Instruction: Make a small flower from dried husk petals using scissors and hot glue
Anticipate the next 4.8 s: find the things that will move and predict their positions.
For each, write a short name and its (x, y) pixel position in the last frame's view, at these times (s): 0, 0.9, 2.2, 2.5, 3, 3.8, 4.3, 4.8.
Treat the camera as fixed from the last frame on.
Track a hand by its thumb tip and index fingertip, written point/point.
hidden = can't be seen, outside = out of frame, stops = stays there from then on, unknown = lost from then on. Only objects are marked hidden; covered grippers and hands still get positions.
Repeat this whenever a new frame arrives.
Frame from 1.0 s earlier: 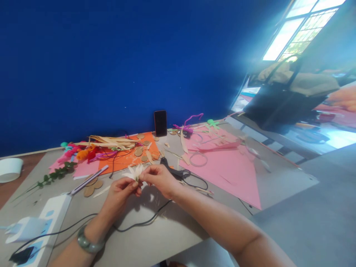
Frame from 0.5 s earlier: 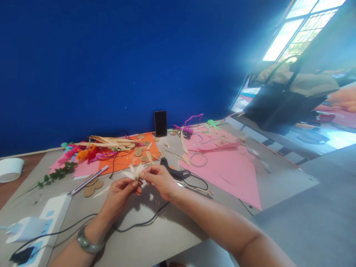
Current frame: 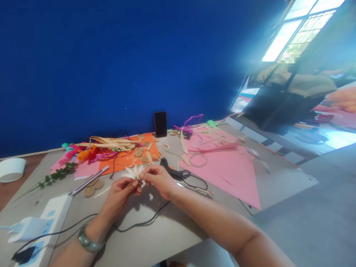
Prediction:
pale husk flower: (135, 174) (135, 172) (136, 172) (136, 172) (134, 170) (134, 166) (132, 167) (122, 166)
black hot glue gun: (174, 172) (174, 172) (174, 172) (174, 172) (164, 168) (158, 167) (169, 155) (149, 168)
left hand: (137, 182)/(138, 184) (137, 180)/(136, 181) (137, 180)/(135, 181) (137, 180)/(136, 182) (135, 178)/(134, 178) (134, 174)/(134, 177) (132, 173)/(132, 176) (123, 171)/(125, 173)
right hand: (138, 175)/(142, 179) (135, 179)/(140, 180) (140, 176)/(144, 180) (140, 174)/(143, 179) (168, 173)/(169, 166) (158, 174)/(159, 178) (164, 164)/(165, 163) (152, 173)/(151, 168)

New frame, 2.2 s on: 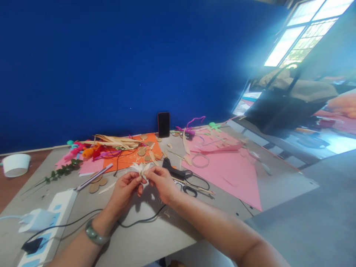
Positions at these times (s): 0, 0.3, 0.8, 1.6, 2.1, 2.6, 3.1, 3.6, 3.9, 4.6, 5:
pale husk flower: (141, 170) (141, 170) (139, 167) (139, 164) (137, 165) (126, 164) (128, 164) (129, 165) stops
black hot glue gun: (174, 171) (174, 171) (167, 168) (163, 165) (173, 154) (153, 167) (188, 145) (184, 148) (184, 143) (183, 134) (180, 133)
left hand: (141, 177)/(139, 179) (142, 178)/(140, 179) (140, 175)/(138, 176) (139, 171)/(138, 175) (136, 170)/(136, 173) (128, 168)/(129, 171) (130, 169)/(130, 171) stops
right hand: (145, 173)/(149, 177) (145, 172)/(147, 176) (171, 173)/(172, 165) (162, 172)/(162, 176) (167, 163)/(168, 162) (155, 171)/(154, 167) (186, 155)/(186, 147) (188, 157)/(186, 155) (185, 152)/(183, 149) (181, 142)/(182, 140) (180, 142)/(179, 139)

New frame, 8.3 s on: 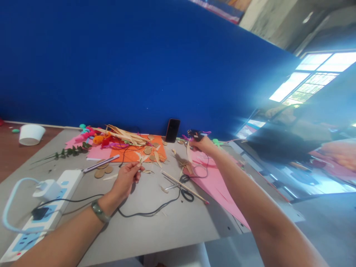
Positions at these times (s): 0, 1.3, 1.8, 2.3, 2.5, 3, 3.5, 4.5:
black hot glue gun: (195, 135) (161, 170) (161, 170) (162, 169) (161, 170) (160, 171) (161, 169) (161, 173)
right hand: (188, 143)/(190, 143) (154, 175)/(152, 173) (153, 175)/(154, 180) (153, 174)/(153, 178) (153, 175)/(153, 179) (154, 175)/(152, 174) (154, 174)/(152, 173) (155, 176)/(165, 180)

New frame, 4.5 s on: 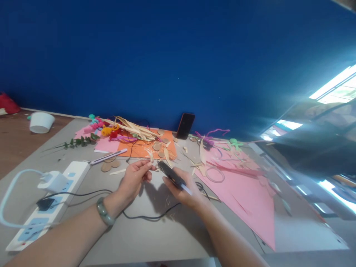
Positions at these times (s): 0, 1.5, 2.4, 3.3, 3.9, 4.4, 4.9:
black hot glue gun: (172, 175) (167, 183) (191, 159) (188, 163) (188, 165) (194, 167) (194, 167)
right hand: (165, 178)/(176, 183) (164, 188)/(171, 188) (190, 164)/(190, 161) (192, 170)/(192, 164) (186, 170)/(187, 160) (158, 165)/(157, 165) (171, 160)/(171, 161)

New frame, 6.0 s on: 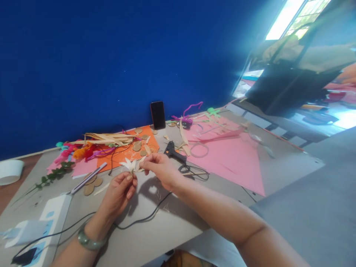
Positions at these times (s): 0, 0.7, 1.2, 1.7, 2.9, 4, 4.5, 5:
dried husk petal: (140, 165) (140, 163) (140, 163) (140, 164) (134, 166) stops
left hand: (133, 175)/(133, 179) (132, 175)/(130, 175) (132, 176)/(129, 177) (133, 176)/(129, 179) (128, 177)/(126, 179) (130, 176)/(130, 181) (130, 176)/(132, 182) (132, 176)/(133, 179)
right hand: (140, 163)/(146, 166) (138, 166)/(144, 168) (137, 166)/(144, 168) (138, 166)/(143, 169) (136, 179)/(135, 176) (136, 179)/(133, 176) (136, 179)/(133, 176) (134, 172)/(135, 178)

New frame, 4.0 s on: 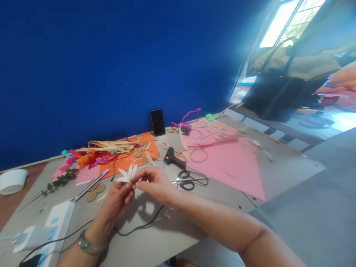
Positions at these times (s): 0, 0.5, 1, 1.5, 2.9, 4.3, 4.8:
pale husk flower: (128, 176) (127, 176) (130, 176) (130, 176) (118, 167) (131, 175) (125, 177)
left hand: (131, 181)/(131, 187) (131, 182)/(133, 188) (133, 182)/(134, 184) (134, 180)/(134, 186) (123, 176)/(119, 177) (131, 182)/(131, 185) (127, 184)/(129, 186)
right hand: (136, 184)/(134, 182) (137, 184)/(134, 181) (135, 177)/(136, 183) (135, 178)/(136, 184) (146, 174)/(145, 175) (146, 170)/(144, 177) (147, 174)/(145, 170)

